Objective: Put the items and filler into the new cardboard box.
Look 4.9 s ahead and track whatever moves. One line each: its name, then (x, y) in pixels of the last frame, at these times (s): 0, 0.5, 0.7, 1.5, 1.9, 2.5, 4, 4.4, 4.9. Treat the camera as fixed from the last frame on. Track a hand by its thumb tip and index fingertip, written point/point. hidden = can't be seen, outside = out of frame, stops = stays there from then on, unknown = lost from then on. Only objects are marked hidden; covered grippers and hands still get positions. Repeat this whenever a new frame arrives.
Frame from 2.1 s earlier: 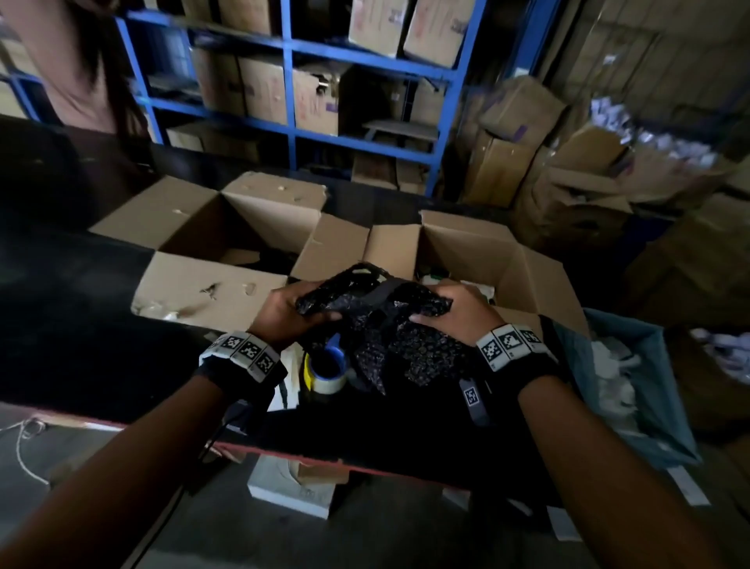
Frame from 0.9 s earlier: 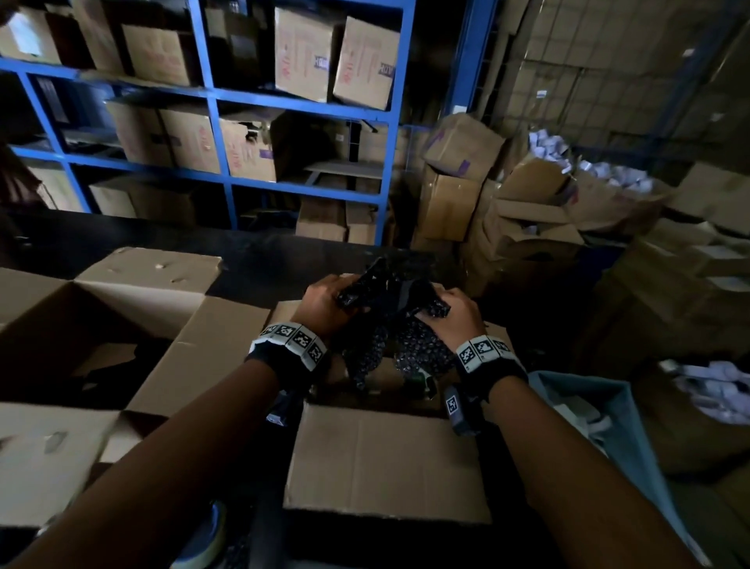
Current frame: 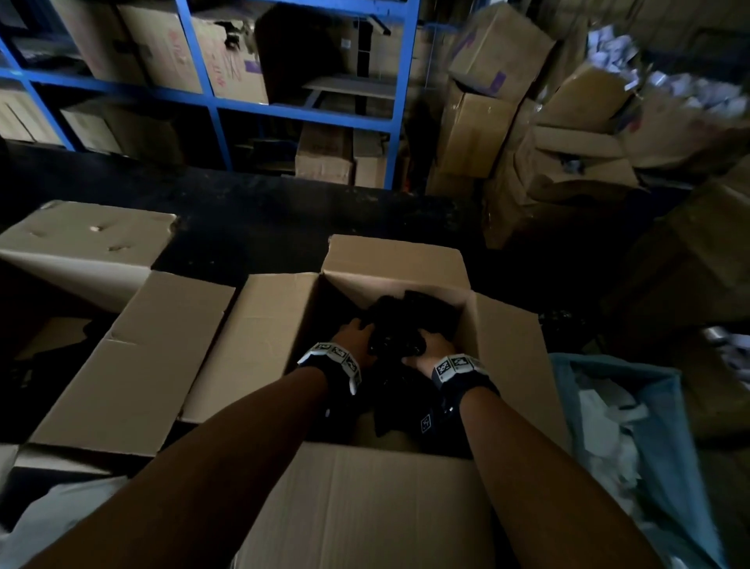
bundle of black bubble-wrap filler: (396, 340) (391, 353) (389, 355) (390, 377) (385, 390) (385, 392) (353, 418) stops
left hand: (377, 356)/(373, 325) (370, 311)/(356, 308) (367, 309)/(360, 295) (374, 347)/(364, 321) (372, 356)/(372, 333) (375, 357)/(371, 332) outside unknown
right hand: (400, 361)/(411, 335) (411, 315)/(417, 325) (415, 321)/(412, 307) (418, 341)/(423, 319) (391, 360)/(406, 336) (399, 359)/(403, 330) (276, 399)/(265, 398) unknown

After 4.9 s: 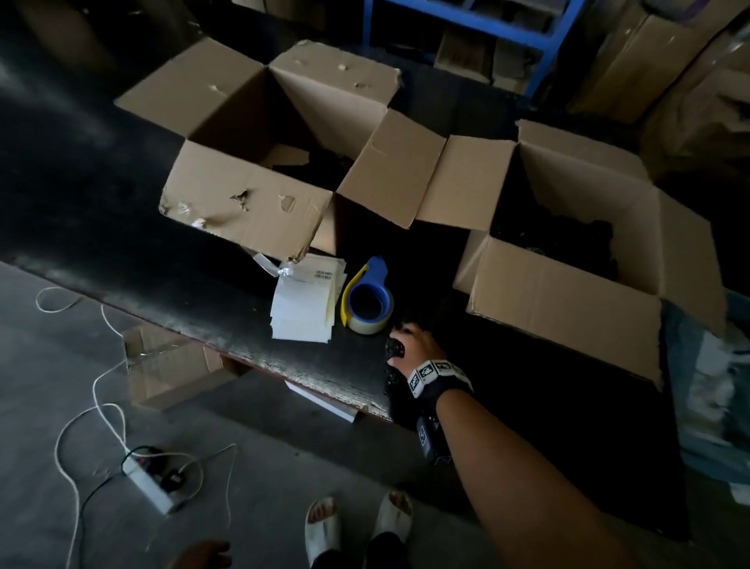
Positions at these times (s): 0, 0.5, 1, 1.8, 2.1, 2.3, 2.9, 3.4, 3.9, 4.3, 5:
plain brown cardboard box: (568, 244) (568, 244) (568, 244) (568, 244) (568, 244) (568, 244) (575, 247) (582, 249) (628, 246) (592, 258) (608, 241)

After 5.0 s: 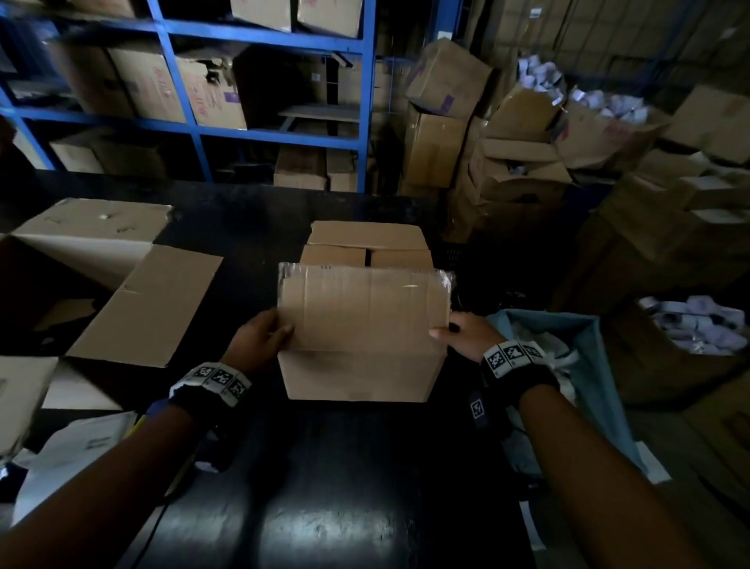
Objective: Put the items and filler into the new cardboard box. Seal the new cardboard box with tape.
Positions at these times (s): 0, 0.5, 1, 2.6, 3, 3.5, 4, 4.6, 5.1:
left hand: (291, 329)/(281, 318) (306, 303)/(301, 283) (318, 240)/(311, 233) (325, 294)/(326, 282) (318, 297)/(309, 276) (234, 426)/(243, 412) unknown
right hand: (430, 330)/(430, 323) (417, 308)/(423, 289) (412, 248)/(421, 244) (404, 297)/(413, 279) (416, 294)/(423, 279) (368, 306)/(368, 287) unknown

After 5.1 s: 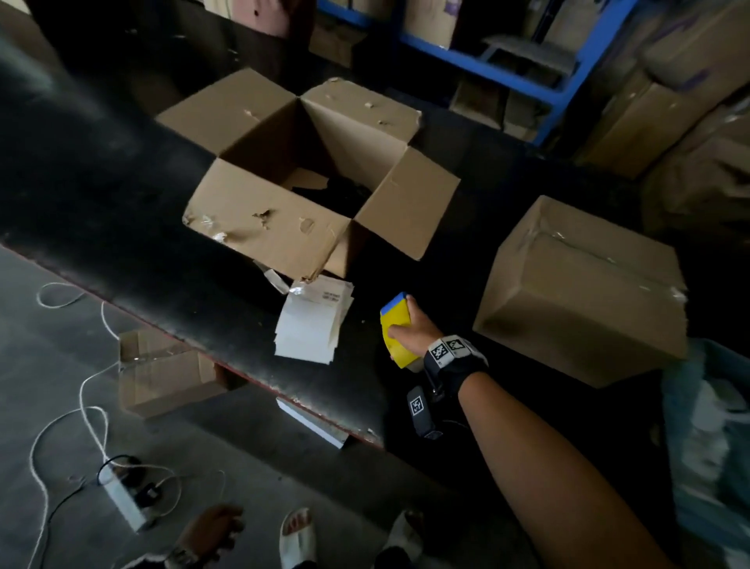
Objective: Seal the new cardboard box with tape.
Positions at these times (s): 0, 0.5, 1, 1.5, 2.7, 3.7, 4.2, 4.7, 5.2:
yellow and blue tape dispenser: hidden (543, 275) (624, 247) (616, 232) (621, 214) (661, 251) (645, 262) (636, 263) (633, 264)

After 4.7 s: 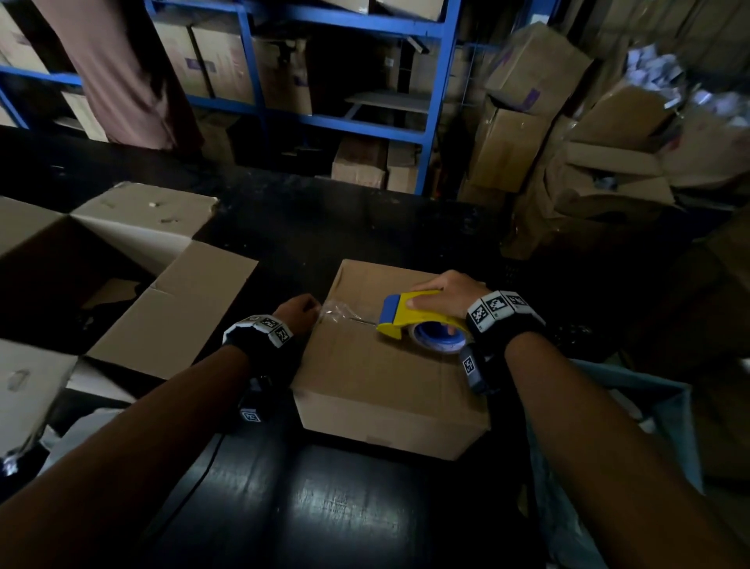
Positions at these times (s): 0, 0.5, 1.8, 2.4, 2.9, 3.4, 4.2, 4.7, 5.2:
plain brown cardboard box: (393, 355) (393, 355) (371, 363) stops
yellow and blue tape dispenser: (424, 321) (422, 323) (392, 327) (394, 328) (462, 335) (488, 351) (493, 351) (531, 351) (525, 368)
left hand: (317, 309)/(316, 312) (316, 316)/(319, 317) (346, 353)/(339, 310) (359, 353)/(349, 308) (356, 352)/(349, 310) (415, 376)/(409, 334) (452, 395)/(433, 335) stops
right hand: (405, 301)/(406, 291) (403, 300)/(401, 293) (389, 307)/(388, 301) (390, 304)/(386, 301) (459, 305)/(455, 305) (485, 323)/(482, 320) (491, 324)/(485, 319) (529, 322)/(521, 316) (520, 342)/(515, 338)

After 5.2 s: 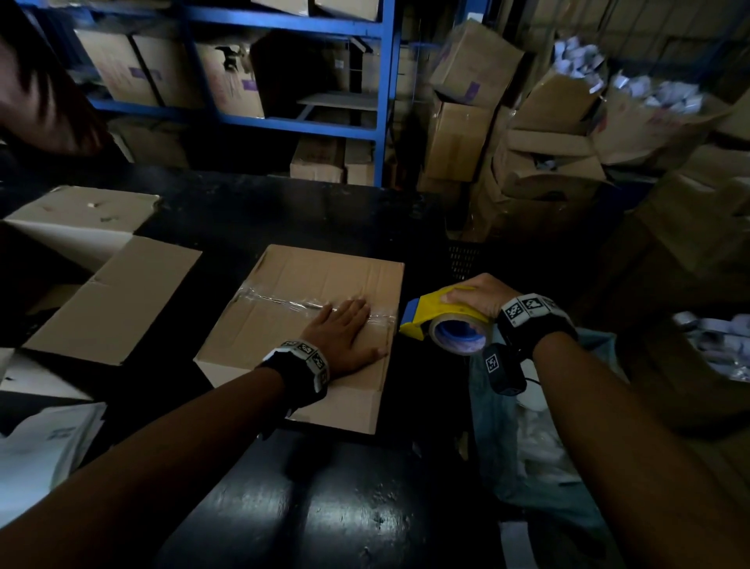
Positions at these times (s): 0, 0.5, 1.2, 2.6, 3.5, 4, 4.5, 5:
yellow and blue tape dispenser: (446, 320) (440, 309) (454, 312) (434, 336) (420, 338) (412, 339) hidden hidden
left hand: (385, 350)/(368, 303) (382, 348)/(368, 303) (381, 348)/(369, 305) (381, 348)/(369, 304) (316, 315)/(315, 291) (292, 319)/(304, 298) (283, 305)/(270, 282) (263, 305)/(270, 292)
right hand: (439, 296)/(438, 295) (425, 292)/(425, 286) (453, 286)/(451, 289) (418, 331)/(420, 329) (384, 303)/(386, 290) (338, 322)/(334, 305) (365, 312)/(364, 303) (378, 310)/(389, 291)

